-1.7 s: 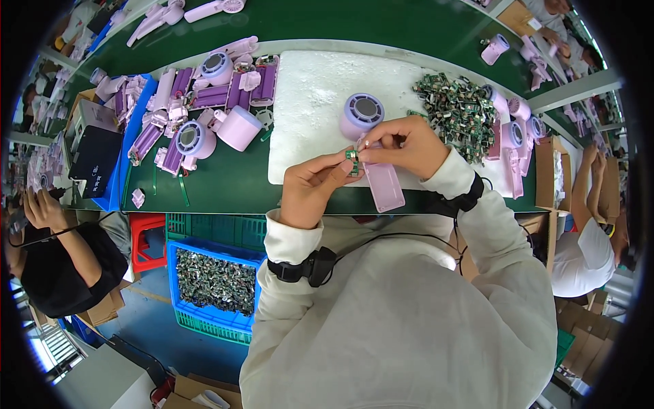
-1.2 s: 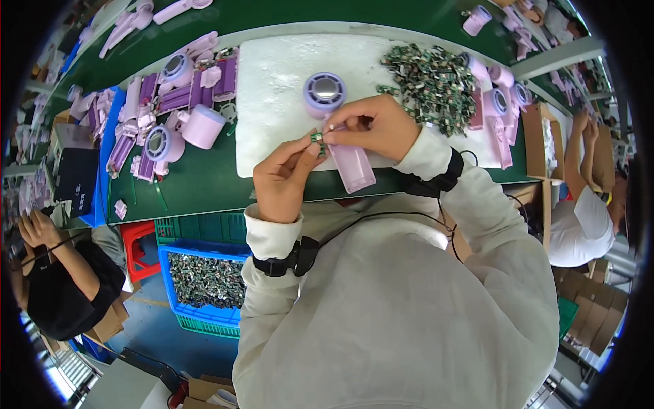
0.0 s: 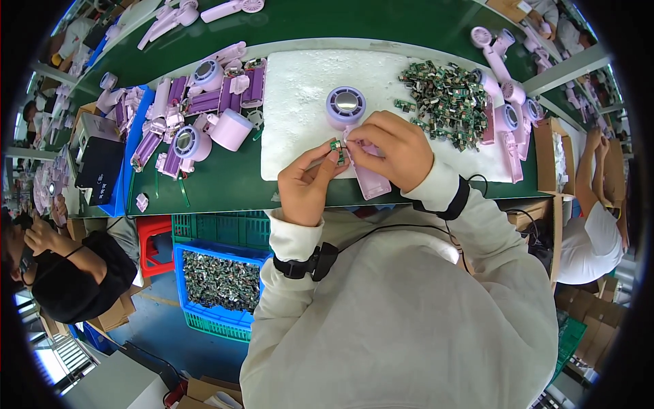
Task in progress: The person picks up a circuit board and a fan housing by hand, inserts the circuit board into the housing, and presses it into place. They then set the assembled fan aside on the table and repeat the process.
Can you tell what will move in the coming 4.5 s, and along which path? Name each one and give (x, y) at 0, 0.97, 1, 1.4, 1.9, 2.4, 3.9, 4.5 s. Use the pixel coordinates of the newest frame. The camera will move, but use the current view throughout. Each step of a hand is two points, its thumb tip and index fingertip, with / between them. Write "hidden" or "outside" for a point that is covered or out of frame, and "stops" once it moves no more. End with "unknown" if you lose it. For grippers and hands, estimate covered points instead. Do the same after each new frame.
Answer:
lilac handheld fan housing: (357, 141) (360, 143) (361, 143) (369, 139) (396, 51) (477, 19) stops
lilac handheld fan housing: (508, 135) (508, 135) (508, 135) (508, 135) (508, 135) (508, 135) (351, 153) (353, 147)
small green circuit board: (337, 150) (344, 152) (344, 152) (338, 153) (357, 38) outside hidden hidden
small green circuit board: hidden hidden hidden hidden hidden hidden (316, 160) (334, 176)
left hand: (334, 156)/(335, 142) (341, 162)/(339, 144) (341, 163)/(340, 145) (333, 168)/(333, 148) (365, 152)/(360, 125) (411, 144)/(416, 129) (317, 174)/(304, 156) (336, 191)/(331, 162)
right hand: (356, 151)/(355, 140) (361, 151)/(357, 143) (361, 152)/(358, 144) (350, 163)/(352, 155) (378, 38)/(373, 41) (499, 3)/outside (351, 150)/(348, 119) (355, 166)/(342, 158)

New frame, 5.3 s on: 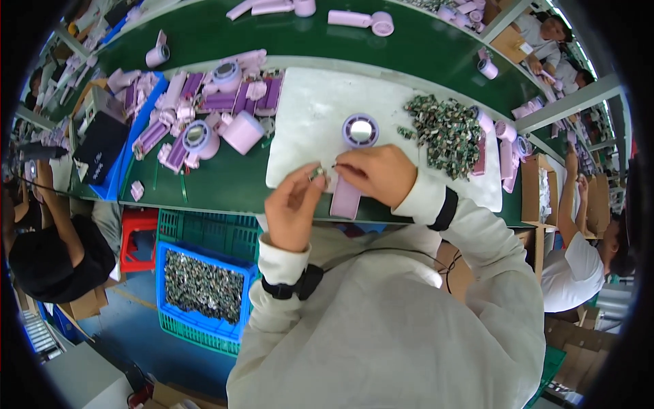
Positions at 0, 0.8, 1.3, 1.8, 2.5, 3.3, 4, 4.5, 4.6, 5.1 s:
lilac handheld fan housing: (354, 164) (359, 174) (359, 175) (358, 170) (356, 174) (350, 171) (485, 57) (544, 92) stops
lilac handheld fan housing: (363, 20) (363, 20) (363, 20) (363, 20) (363, 20) (363, 20) (363, 20) (450, 38) (457, 42) (432, 50)
small green circuit board: (318, 173) (338, 179) (342, 186) (340, 181) (340, 181) (326, 179) hidden hidden hidden hidden
small green circuit board: hidden hidden hidden hidden hidden hidden hidden hidden (387, 130) (371, 141)
left hand: (320, 183)/(317, 165) (331, 185)/(335, 168) (335, 192)/(342, 178) (333, 186)/(338, 171) (335, 187)/(338, 172) (326, 194)/(327, 176) (409, 163)/(414, 140) (394, 158)/(400, 145) (397, 152)/(402, 138) (361, 146)/(367, 139)
right hand: (343, 173)/(342, 166) (352, 181)/(348, 174) (353, 185)/(350, 178) (358, 181)/(351, 170) (359, 186)/(354, 178) (337, 189)/(343, 183) (479, 51)/(476, 54) (435, 60)/(439, 41) (437, 57)/(443, 41) (431, 64)/(426, 37)

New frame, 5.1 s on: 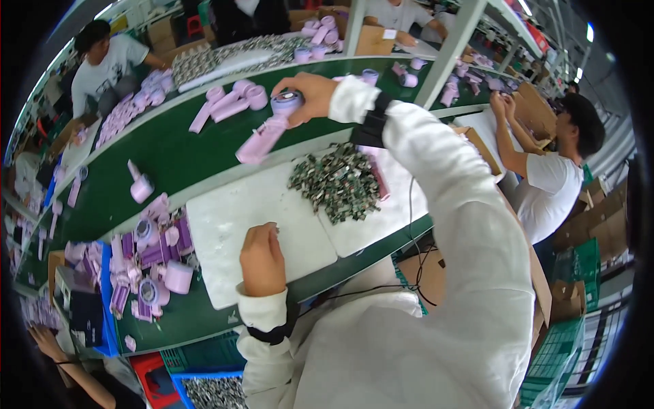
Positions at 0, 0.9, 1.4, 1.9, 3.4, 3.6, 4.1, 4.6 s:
lilac handheld fan housing: (272, 127) (286, 249) (279, 250) (285, 246) (285, 254) stops
small green circuit board: (275, 228) (269, 257) (267, 273) (263, 259) (271, 266) (270, 266) (273, 265) (278, 264)
left hand: (270, 238)/(270, 229) (258, 272)/(250, 263) (270, 282)/(264, 271) (258, 265)/(253, 253) (270, 272)/(268, 261) (270, 272)/(266, 260) (274, 275)/(269, 261) (280, 276)/(272, 260)
right hand: (290, 128)/(275, 105) (289, 263)/(276, 260) (270, 264)/(273, 258) (278, 259)/(274, 250) (283, 264)/(277, 258) (284, 264)/(279, 258) (289, 262)/(282, 255) (290, 267)/(284, 261)

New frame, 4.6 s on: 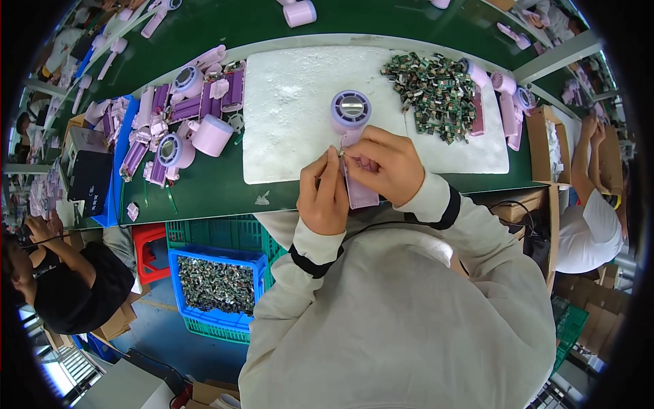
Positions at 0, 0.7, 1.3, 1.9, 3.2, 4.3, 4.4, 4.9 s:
lilac handheld fan housing: (356, 146) outside (488, 34) stops
lilac handheld fan housing: outside outside outside outside (328, 137) (333, 153) (332, 156) (319, 148)
small green circuit board: (340, 154) (473, 21) hidden hidden hidden hidden hidden hidden
small green circuit board: hidden hidden hidden hidden (331, 162) (326, 171) (326, 174) (321, 153)
left hand: (336, 170)/(335, 147) (403, 109)/(402, 78) (392, 110)/(393, 100) (403, 112)/(406, 104) (323, 174)/(319, 154) (315, 181)/(322, 163) (316, 180)/(322, 162) (309, 163)/(309, 147)
right hand: (353, 163)/(349, 154) (476, 21)/(472, 20) (425, 18)/(418, 10) (426, 10)/outside (329, 148)/(324, 141) (333, 175)/(334, 165) (333, 174)/(333, 166) (344, 160)/(339, 150)

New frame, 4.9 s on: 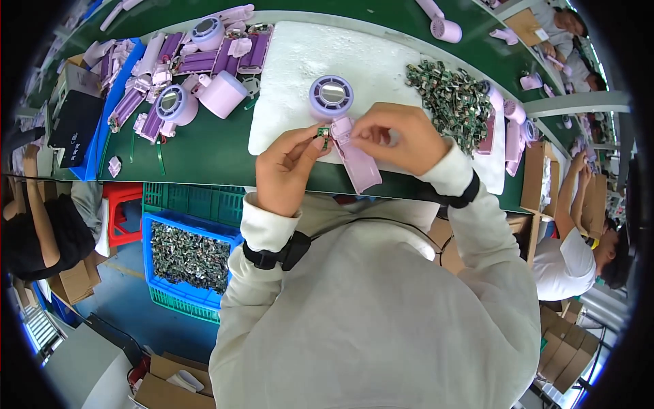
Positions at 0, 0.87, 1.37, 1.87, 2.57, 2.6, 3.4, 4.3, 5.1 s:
lilac handheld fan housing: (343, 131) (349, 136) (353, 138) (358, 136) (351, 126) (356, 124) (432, 3) stops
lilac handheld fan housing: (504, 36) (504, 36) (504, 36) (504, 36) (504, 36) (504, 36) hidden (529, 63) (359, 129)
small green circuit board: (324, 137) (324, 132) (331, 135) (339, 143) (325, 134) (327, 133) outside outside hidden
left hand: (320, 144)/(323, 128) (319, 139)/(320, 123) (326, 147)/(327, 127) (326, 154)/(334, 135) (321, 152)/(323, 129) (319, 151)/(320, 128) (429, 168)/(435, 145) (423, 165)/(431, 149) (312, 148)/(312, 128)
right hand: (358, 149)/(355, 138) (337, 151)/(338, 140) (347, 144)/(349, 133) (356, 148)/(355, 139) (347, 129)/(344, 107) (348, 113)/(346, 85) (515, 43)/(518, 44) (533, 61)/(537, 65) (379, 182)/(365, 152)

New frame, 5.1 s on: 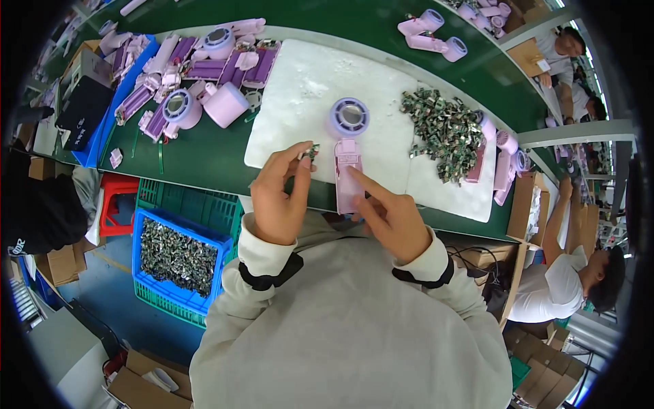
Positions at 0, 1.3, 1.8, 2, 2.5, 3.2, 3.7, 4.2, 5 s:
small green circuit board: (310, 154) (340, 193) (344, 192) (347, 195) (351, 197) (340, 198) (316, 157) (325, 158) (317, 147)
left hand: (304, 165)/(306, 146) (324, 202)/(337, 185) (330, 199)/(342, 186) (331, 202)/(346, 188) (333, 203)/(351, 190) (331, 204)/(340, 186) (309, 162)/(310, 144) (315, 168)/(317, 149) (313, 159)/(312, 139)
right hand: (365, 203)/(355, 174) (344, 177)/(326, 158) (340, 164)/(328, 153) (344, 155)/(333, 138) (349, 169)/(330, 157) (327, 165)/(326, 156) (337, 166)/(329, 158) (340, 167)/(339, 157) (340, 161)/(332, 144)

